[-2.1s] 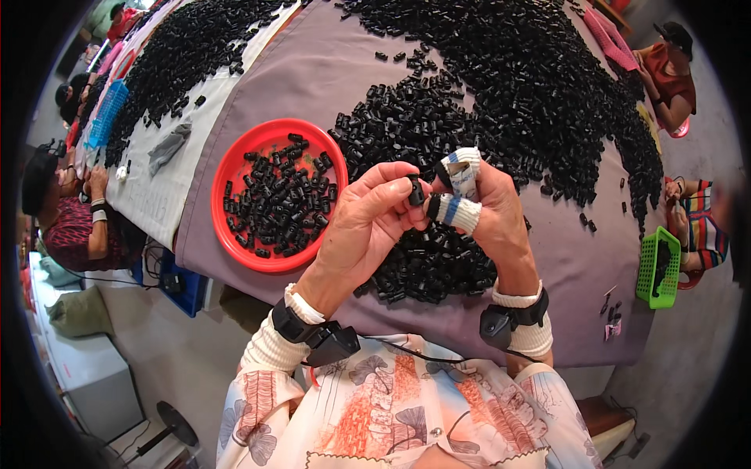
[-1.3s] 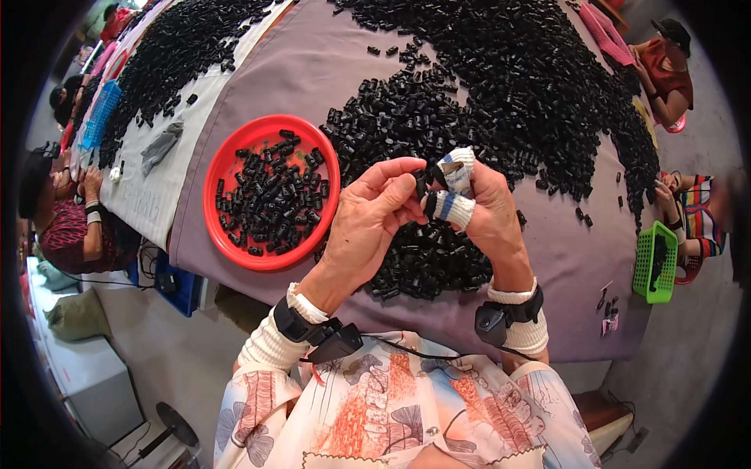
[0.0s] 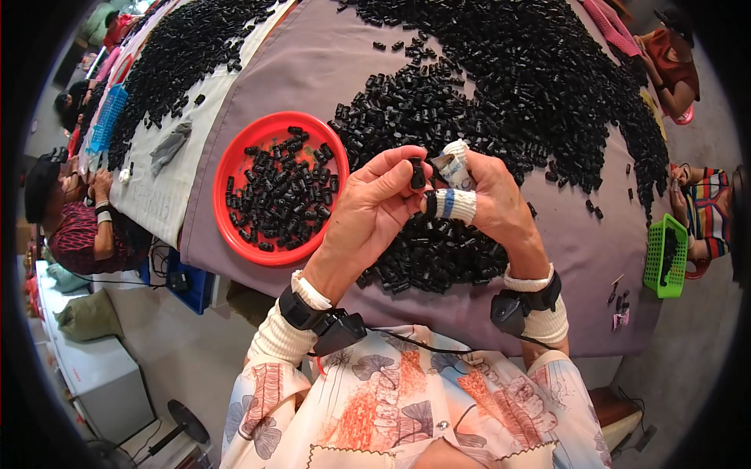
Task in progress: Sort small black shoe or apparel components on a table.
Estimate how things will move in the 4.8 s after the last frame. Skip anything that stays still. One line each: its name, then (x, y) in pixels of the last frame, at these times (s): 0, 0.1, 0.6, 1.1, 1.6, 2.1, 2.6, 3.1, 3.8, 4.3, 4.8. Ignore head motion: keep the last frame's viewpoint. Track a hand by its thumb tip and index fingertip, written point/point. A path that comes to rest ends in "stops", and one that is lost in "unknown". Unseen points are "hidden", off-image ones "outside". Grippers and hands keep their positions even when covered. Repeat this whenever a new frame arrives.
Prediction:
small cloth-wrapped trimming blade: (449, 170) (448, 169) (444, 173) (442, 178) (444, 180) (442, 185) (440, 188) (441, 182) (444, 191) (438, 178) (435, 190)
small black plastic component: (418, 174) (417, 174) (425, 180) (426, 188) (428, 190) (427, 193) (425, 196) (424, 191) (429, 200) (419, 188) (418, 198)
left hand: (400, 163)/(420, 149) (400, 162)/(420, 148) (409, 161)/(430, 152) (413, 166)/(431, 158) (414, 168)/(433, 161) (414, 172)/(431, 166) (412, 175)/(430, 168) (410, 172)/(430, 164) (417, 177)/(433, 168) (404, 173)/(424, 163) (406, 175)/(425, 165)
right hand: (425, 200)/(437, 180) (423, 200)/(437, 180) (424, 206)/(439, 184) (421, 211)/(441, 190) (421, 213)/(442, 194) (424, 216)/(443, 199) (422, 221)/(440, 201) (421, 217)/(440, 196) (426, 219)/(447, 202) (417, 215)/(433, 196) (418, 218)/(440, 200)

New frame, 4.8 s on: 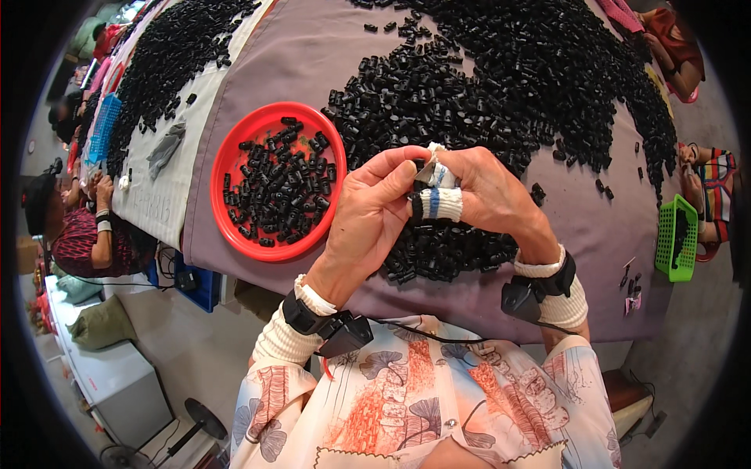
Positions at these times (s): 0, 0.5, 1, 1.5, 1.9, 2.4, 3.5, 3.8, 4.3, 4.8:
small cloth-wrapped trimming blade: (435, 175) (451, 161) (460, 156) (461, 154) (452, 161) (431, 175) (508, 147) (482, 149) (454, 159) (455, 164)
small black plastic component: (418, 184) (420, 173) (420, 165) (421, 164) (420, 167) (414, 168) hidden hidden hidden hidden
small black plastic component: hidden hidden hidden hidden hidden hidden hidden (421, 149) (415, 170) (427, 167)
left hand: (402, 160)/(423, 149) (399, 154)/(413, 140) (399, 157)/(411, 137) (398, 157)/(419, 139) (400, 154)/(417, 141) (399, 158)/(414, 146) (407, 143)/(400, 131) (402, 140)/(413, 135) (395, 161)/(410, 147) (412, 172)/(422, 149)
right hand: (419, 205)/(442, 185) (423, 193)/(435, 174) (424, 184)/(438, 165) (427, 177)/(436, 166) (422, 190)/(433, 173) (414, 207)/(424, 184) (483, 160)/(490, 162) (452, 168)/(458, 162) (421, 188)/(431, 171) (423, 190)/(433, 170)

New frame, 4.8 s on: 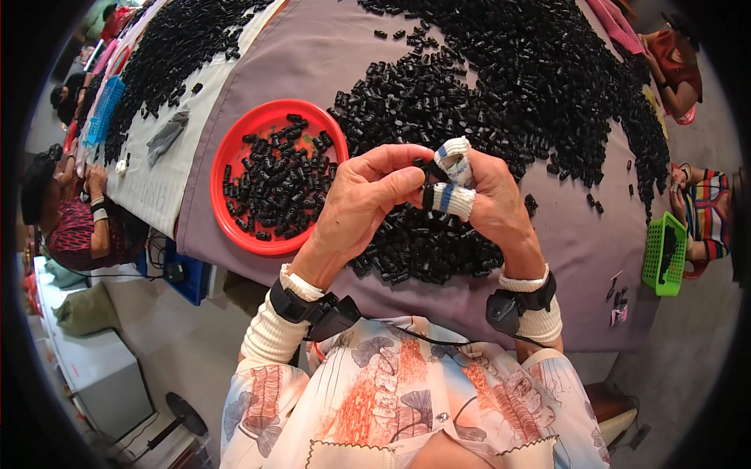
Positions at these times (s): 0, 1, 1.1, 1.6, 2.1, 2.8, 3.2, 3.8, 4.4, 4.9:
small cloth-wrapped trimming blade: (456, 170) (439, 173) (440, 174) (434, 184) (448, 177) (440, 189) (457, 175) (431, 180) (436, 184) (448, 179)
small black plastic component: (431, 171) (421, 182) (423, 184) (420, 192) (430, 186) (428, 183) (391, 176) (413, 189) (419, 183) (422, 185)
left hand: (417, 174)/(427, 154) (410, 171)/(424, 152) (411, 171)/(425, 154) (413, 174)/(427, 163) (419, 172)/(433, 160) (416, 174)/(432, 163) (375, 169)/(392, 154) (402, 177)/(417, 163) (407, 173)/(422, 161) (408, 179)/(415, 168)
right hand: (425, 193)/(436, 175) (421, 209)/(435, 186) (421, 209)/(435, 186) (420, 211)/(437, 196) (426, 210)/(437, 194) (426, 212)/(442, 197) (428, 203)/(443, 187) (412, 217)/(425, 193) (418, 212)/(434, 196) (423, 207)/(435, 187)

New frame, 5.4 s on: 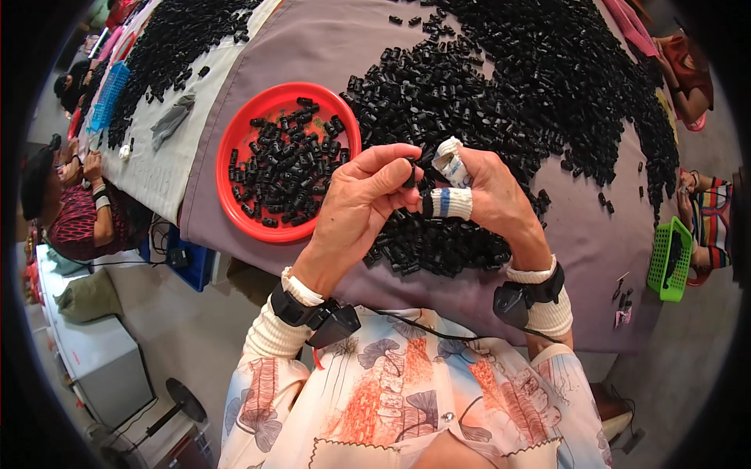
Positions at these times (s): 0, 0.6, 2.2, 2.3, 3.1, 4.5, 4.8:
small cloth-wrapped trimming blade: (451, 169) (449, 170) (453, 178) (453, 179) (456, 182) (517, 146) (521, 149)
small black plastic component: (410, 174) (430, 177) (439, 187) (438, 187) (442, 189) hidden hidden
left hand: (396, 159)/(414, 148) (418, 162)/(432, 151) (426, 167)/(440, 159) (426, 167)/(440, 159) (429, 170)/(443, 162) (292, 151)/(290, 137) (442, 186)/(443, 170)
right hand: (425, 199)/(436, 177) (430, 205)/(442, 181) (433, 211)/(452, 190) (433, 211)/(452, 191) (436, 211)/(451, 192) (490, 158)/(497, 164) (500, 158)/(501, 163)

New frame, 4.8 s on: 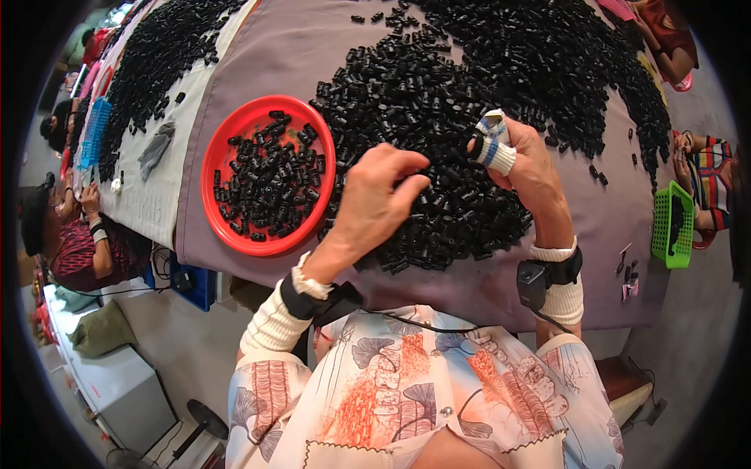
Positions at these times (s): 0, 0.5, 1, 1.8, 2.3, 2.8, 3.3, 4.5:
small cloth-wrapped trimming blade: (496, 131) (499, 140) (434, 141) (426, 148) (432, 153) (434, 158) (442, 154) (459, 154)
small black plastic component: hidden hidden (396, 155) (398, 157) (411, 164) (415, 166) (418, 166) (426, 163)
left hand: (420, 180)/(418, 163) (444, 173)/(446, 162) (370, 159)/(386, 150) (382, 147)/(400, 131) (394, 148)/(414, 135) (400, 150)/(417, 139) (402, 150)/(421, 139) (407, 146)/(419, 142)
right hand: (474, 144)/(478, 148) (476, 152)/(480, 154) (406, 162)/(404, 133) (400, 190)/(417, 159) (412, 191)/(422, 166) (413, 192)/(427, 168) (415, 190)/(431, 171) (427, 183)/(429, 135)

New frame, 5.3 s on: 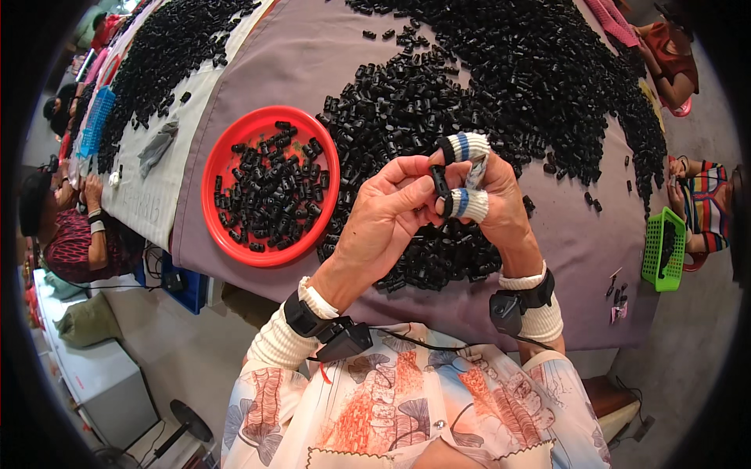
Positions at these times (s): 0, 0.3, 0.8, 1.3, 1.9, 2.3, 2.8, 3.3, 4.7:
small cloth-wrapped trimming blade: (475, 174) (476, 175) (477, 176) (463, 176) (448, 180) (444, 184) (487, 148) (474, 166) (481, 148)
small black plastic component: (440, 182) (441, 182) (442, 183) (423, 177) (429, 188) (428, 187) hidden hidden hidden
left hand: (424, 175)/(435, 159) (430, 179)/(435, 162) (426, 175)/(434, 162) (406, 175)/(423, 152) (415, 177)/(433, 161) (416, 174)/(430, 159) (274, 168)/(274, 154) (407, 217)/(405, 203) (430, 147)/(432, 147)
right hand: (436, 204)/(436, 158) (442, 200)/(439, 163) (439, 203)/(440, 162) (427, 206)/(444, 172) (425, 214)/(437, 190) (424, 214)/(437, 186) (468, 167)/(465, 166) (460, 183)/(456, 174) (452, 169)/(455, 139)

